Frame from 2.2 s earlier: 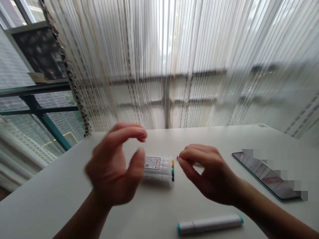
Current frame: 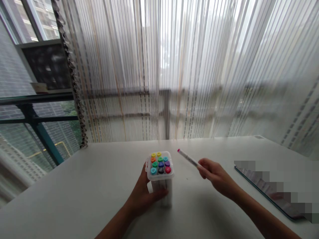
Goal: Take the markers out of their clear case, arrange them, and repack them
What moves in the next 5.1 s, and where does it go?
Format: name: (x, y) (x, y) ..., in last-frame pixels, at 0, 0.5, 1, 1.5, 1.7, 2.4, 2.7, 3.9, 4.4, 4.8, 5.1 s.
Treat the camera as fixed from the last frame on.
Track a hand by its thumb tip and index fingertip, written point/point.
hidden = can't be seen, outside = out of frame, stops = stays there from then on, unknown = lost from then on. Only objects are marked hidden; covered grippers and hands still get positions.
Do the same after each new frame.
clear plastic marker case: (160, 179) (163, 180) (160, 179) (160, 180) (163, 182) (168, 179) (173, 180) (163, 174) (155, 171) (152, 170) (149, 170)
white marker with teal ends: (154, 171) (156, 170) (154, 167) (152, 168) (154, 171) hidden hidden (178, 170) stops
white marker with pink ends: (192, 161) (181, 151) (163, 143) (169, 156) (175, 158) hidden hidden hidden hidden hidden hidden
white marker with red ends: (168, 170) (171, 169) (168, 167) (168, 172) (168, 174) hidden hidden (176, 185) stops
white marker with black ends: (161, 171) (164, 169) (161, 167) (159, 169) (161, 172) hidden hidden (178, 178) stops
left hand: (165, 189)/(155, 160) (167, 189)/(158, 158) (166, 187)/(160, 160) (167, 196)/(167, 177) (170, 204)/(174, 186) (162, 188)/(156, 165) (163, 187)/(157, 162) (152, 179)/(145, 158) (142, 172)/(140, 156) (138, 172)/(139, 157) (137, 171)/(138, 158)
right hand: (196, 165)/(198, 171) (190, 148)/(189, 151) (159, 139)/(162, 138) (164, 170)/(164, 150) (171, 192)/(172, 153) (185, 177)/(185, 163) (192, 168)/(186, 165) (195, 166)/(187, 169) (194, 168)/(187, 167) (197, 167)/(189, 170) (195, 169)/(191, 169)

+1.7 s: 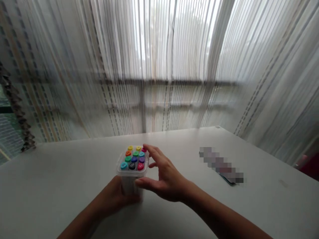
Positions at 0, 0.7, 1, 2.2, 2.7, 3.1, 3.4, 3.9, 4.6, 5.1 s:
clear plastic marker case: (133, 175) (138, 172) (142, 171) (131, 167) (123, 165) (120, 166) (117, 166) (113, 169) (110, 169) (93, 170)
white marker with teal ends: (124, 165) hidden hidden (149, 161) (148, 159) (146, 160) (148, 160) (151, 165) (155, 170) (159, 171)
white marker with red ends: (141, 166) hidden hidden (147, 175) (146, 173) (145, 174) (146, 174) (162, 186) (172, 218) (172, 218)
white marker with black ends: (132, 166) hidden hidden (149, 168) (149, 168) (149, 170) (150, 170) hidden hidden hidden
left hand: (139, 195)/(145, 177) (131, 182)/(128, 159) (131, 180)/(127, 156) (119, 174)/(113, 153) (108, 169)/(107, 151) (104, 170)/(107, 153) (103, 168)/(106, 154) (103, 166)/(106, 156) (99, 164)/(103, 155) (78, 166)/(82, 159)
right hand: (136, 185)/(141, 145) (154, 167)/(158, 154) (162, 157)/(159, 156) (167, 155)/(159, 159) (165, 158)/(160, 157) (169, 156)/(161, 159) (166, 158)/(163, 159) (155, 166)/(154, 165) (146, 187)/(145, 162) (150, 186)/(149, 164)

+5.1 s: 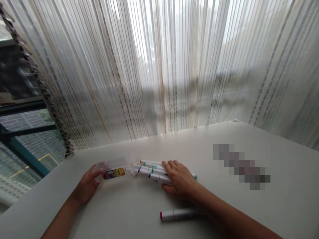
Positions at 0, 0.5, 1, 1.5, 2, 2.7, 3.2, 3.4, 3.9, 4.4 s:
clear plastic marker case: (115, 170) (87, 168) (94, 158) (105, 162) stops
white marker with pink ends: hidden (142, 175) (141, 175) (141, 175) (142, 172) (141, 172) (139, 175) (138, 175) (136, 170) (134, 171)
white marker with red ends: (187, 214) (187, 214) (187, 214) (187, 214) (187, 214) (187, 214) (192, 209) (182, 202) (169, 197) (169, 198)
white marker with black ends: hidden hidden hidden hidden hidden (175, 189) (184, 195) (178, 193) (164, 187) (163, 188)
white marker with purple ends: hidden hidden hidden hidden hidden hidden (155, 184) (154, 183) (150, 179) (149, 180)
white marker with pale yellow ends: hidden hidden hidden hidden hidden (157, 161) (157, 160) (158, 159) (163, 156) (163, 155)
left hand: (103, 168)/(106, 161) (71, 174)/(77, 169) (107, 168)/(102, 165) (111, 173)/(101, 164) (154, 191)/(152, 164) (148, 185)/(154, 172) (168, 208)/(177, 191) (156, 195)/(167, 188) (153, 195)/(157, 178) (151, 194)/(150, 170)
right hand: (164, 185)/(162, 164) (165, 184)/(162, 163) (165, 184)/(162, 163) (165, 185)/(162, 163) (165, 191)/(161, 163) (172, 184)/(172, 169) (172, 176)/(171, 168) (174, 175)/(170, 168) (176, 176)/(173, 167) (174, 172)/(175, 168)

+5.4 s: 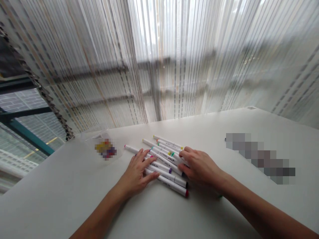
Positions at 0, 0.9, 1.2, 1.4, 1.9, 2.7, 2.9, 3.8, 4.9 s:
white marker with pink ends: (140, 153) (147, 157) (150, 161) (153, 164) (153, 163) (154, 169) (156, 174) (158, 179) (154, 180)
white marker with red ends: (167, 181) (134, 210) (134, 211) (134, 211) (139, 202) (138, 192) (137, 197) (135, 202) (135, 202)
white marker with black ends: (168, 176) (146, 207) (147, 206) (147, 206) (147, 206) (147, 198) (147, 203) stops
white marker with purple ends: (156, 165) (155, 175) (155, 176) (155, 177) (153, 174) (152, 178) (153, 179) (151, 182) (151, 182)
white marker with dark blue ends: (167, 162) (167, 162) (167, 162) (167, 162) (167, 162) (165, 166) (164, 166) (162, 176) (159, 176)
white marker with light blue ends: hidden (168, 162) (168, 162) (168, 162) (168, 162) (168, 162) (168, 164) (168, 173) (165, 172)
white marker with green ends: (197, 175) (203, 185) stops
left hand: (158, 172)/(156, 159) (154, 167)/(152, 154) (154, 167)/(151, 153) (155, 168)/(154, 154) (142, 153)/(142, 147) (154, 161)/(152, 149) (154, 164)/(153, 152) (160, 171)/(160, 156) (159, 170)/(160, 157)
right hand: (181, 164)/(182, 162) (180, 163)/(183, 164) (180, 162)/(182, 162) (180, 163)/(182, 162) (176, 170)/(180, 164) (173, 162)/(173, 159) (174, 165)/(175, 164) (169, 168)/(163, 164) (173, 168)/(167, 167)

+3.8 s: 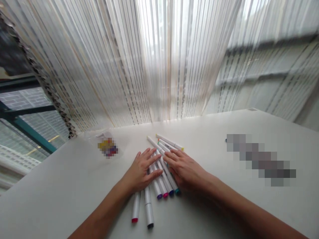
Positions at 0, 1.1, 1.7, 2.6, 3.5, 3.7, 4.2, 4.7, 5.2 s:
white marker with teal ends: hidden hidden hidden (195, 178) (189, 169) hidden hidden hidden (190, 173)
white marker with red ends: (137, 199) (137, 199) (137, 199) (132, 188) (133, 193) stops
white marker with black ends: (148, 201) (148, 201) (148, 201) (148, 190) (146, 182) (145, 183) stops
white marker with yellow ends: (158, 147) (160, 150) (163, 157) (165, 162) (165, 162) (165, 162) (165, 162) (168, 167) (167, 169)
white marker with green ends: (203, 184) (203, 184) (203, 184) (203, 184) (197, 185) (189, 181) (181, 176) stops
left hand: (161, 170)/(161, 156) (160, 169)/(161, 157) (159, 169)/(160, 156) (147, 154)/(147, 149) (150, 162)/(148, 151) (153, 162)/(152, 152) (155, 164)/(155, 152) stops
right hand: (170, 167)/(164, 164) (174, 167)/(168, 167) (175, 169)/(167, 170) (177, 173)/(172, 157) (181, 169)/(183, 169) (172, 161)/(176, 161) (176, 166)/(176, 166) (177, 170)/(176, 176) (185, 163)/(185, 165)

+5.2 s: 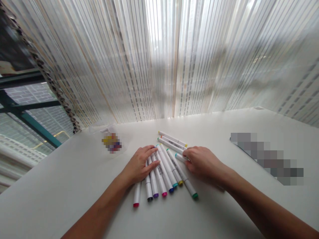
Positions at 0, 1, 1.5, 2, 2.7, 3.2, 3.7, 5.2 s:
white marker with teal ends: (194, 169) (190, 178) (184, 173) (184, 173) (184, 173) (186, 177) (179, 165) (179, 165)
white marker with green ends: (181, 173) (176, 165) stops
white marker with green ends: (171, 146) (171, 146) (172, 146) (173, 146) (178, 151) (183, 158) (181, 156) (183, 162)
white marker with orange ends: (172, 142) (172, 142) (172, 142) (172, 142) (176, 142) (176, 143) (178, 143) (188, 162)
right hand: (188, 160)/(188, 162) (183, 162)/(185, 163) (185, 154)/(184, 154) (181, 152)/(179, 151) (186, 158)/(184, 156) (186, 168)/(193, 172) (183, 156)/(186, 157) (189, 156)/(192, 160)

